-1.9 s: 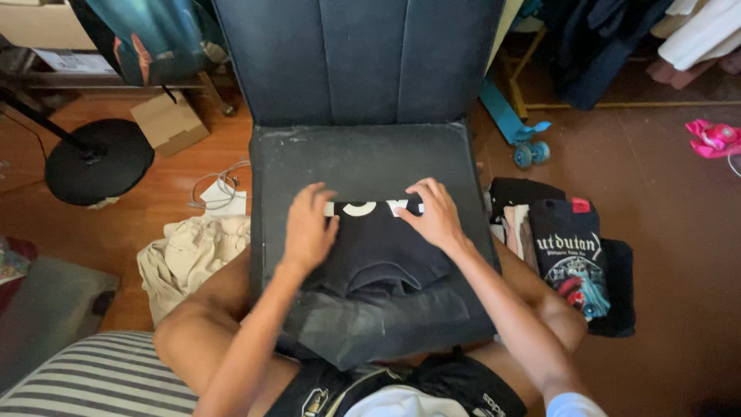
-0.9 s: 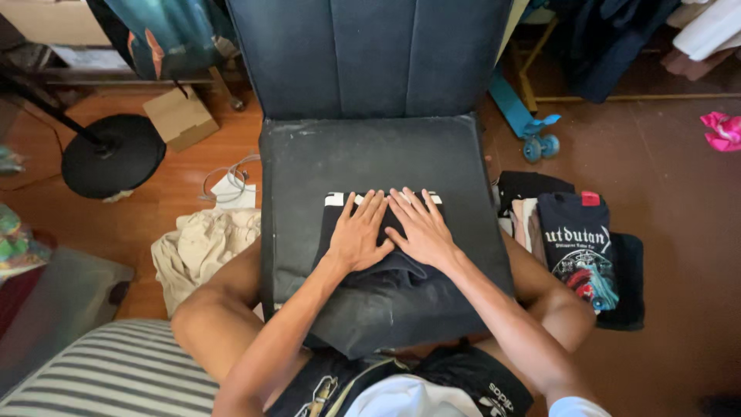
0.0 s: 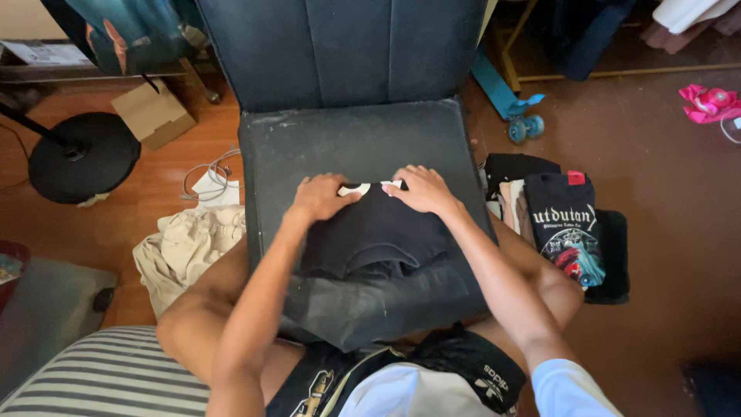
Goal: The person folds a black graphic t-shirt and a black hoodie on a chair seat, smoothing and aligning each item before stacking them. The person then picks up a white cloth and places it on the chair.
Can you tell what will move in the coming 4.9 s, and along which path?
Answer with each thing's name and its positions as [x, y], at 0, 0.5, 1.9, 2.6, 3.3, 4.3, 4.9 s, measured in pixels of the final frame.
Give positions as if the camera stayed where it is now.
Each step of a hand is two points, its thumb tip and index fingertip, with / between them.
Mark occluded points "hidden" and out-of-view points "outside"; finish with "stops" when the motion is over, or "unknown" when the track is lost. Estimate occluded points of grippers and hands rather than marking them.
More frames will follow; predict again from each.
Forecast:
black t-shirt with white block lettering: [374, 229] [378, 228] [416, 180] [556, 214] [541, 213] [548, 211] [537, 209]
left hand: [358, 198]/[345, 186] [361, 199]/[347, 182] [407, 165]/[406, 148] [542, 191]/[541, 181] [534, 205]/[520, 192] [543, 212]/[558, 190] [541, 197]/[557, 184]
right hand: [385, 190]/[396, 183] [391, 173]/[407, 185] [452, 194]/[447, 175] [593, 209]/[605, 191] [577, 201]/[615, 175] [538, 222]/[566, 202] [541, 211]/[577, 197]

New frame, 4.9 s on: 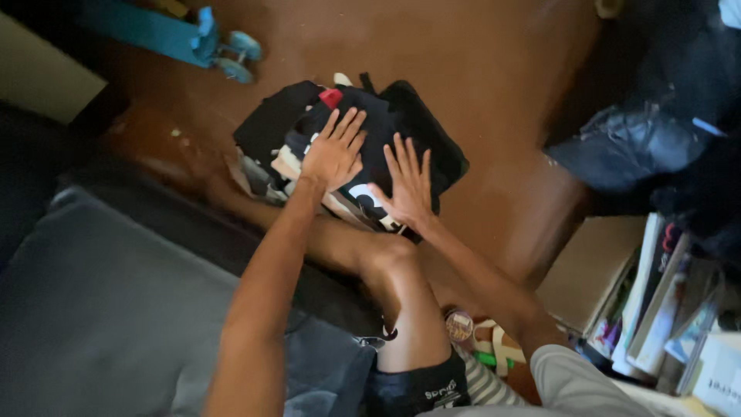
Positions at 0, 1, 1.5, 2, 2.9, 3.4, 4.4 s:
black t-shirt with white block lettering: [368, 153] [373, 153] [375, 144] [361, 140] [358, 128] stops
left hand: [359, 158]/[363, 128] [358, 159]/[370, 129] [371, 165]/[383, 132] [367, 164]/[377, 133] [90, 320]/[56, 311] outside outside
right hand: [369, 186]/[390, 143] [371, 200]/[384, 162] [367, 197]/[370, 164] [362, 198]/[365, 167] [89, 314]/[66, 304] outside outside

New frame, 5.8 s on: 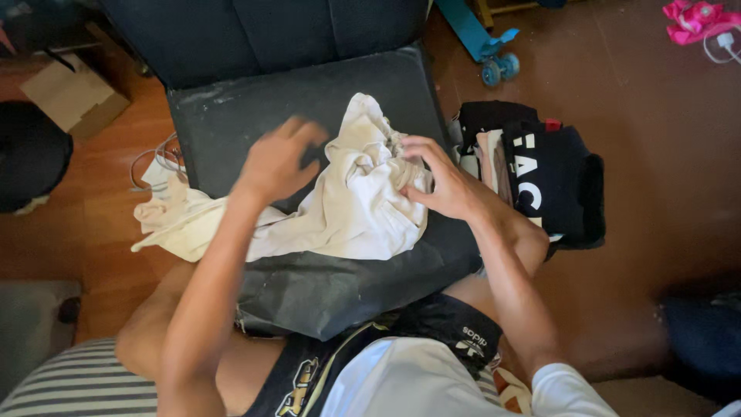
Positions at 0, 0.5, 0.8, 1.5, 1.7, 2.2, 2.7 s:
cream white pants: [342, 203] [346, 222] [339, 220] [324, 200] [327, 194] [326, 190] [330, 175]
left hand: [322, 171]/[321, 153] [354, 198]/[362, 171] [329, 204]/[331, 183] [334, 202]/[338, 165] [254, 198]/[240, 163] [207, 159]/[212, 146] [125, 152]/[127, 140]
right hand: [403, 192]/[405, 163] [412, 219]/[409, 182] [412, 219]/[430, 178] [405, 197]/[407, 155] [406, 166]/[416, 141] [406, 137]/[415, 131] [425, 112]/[423, 94]

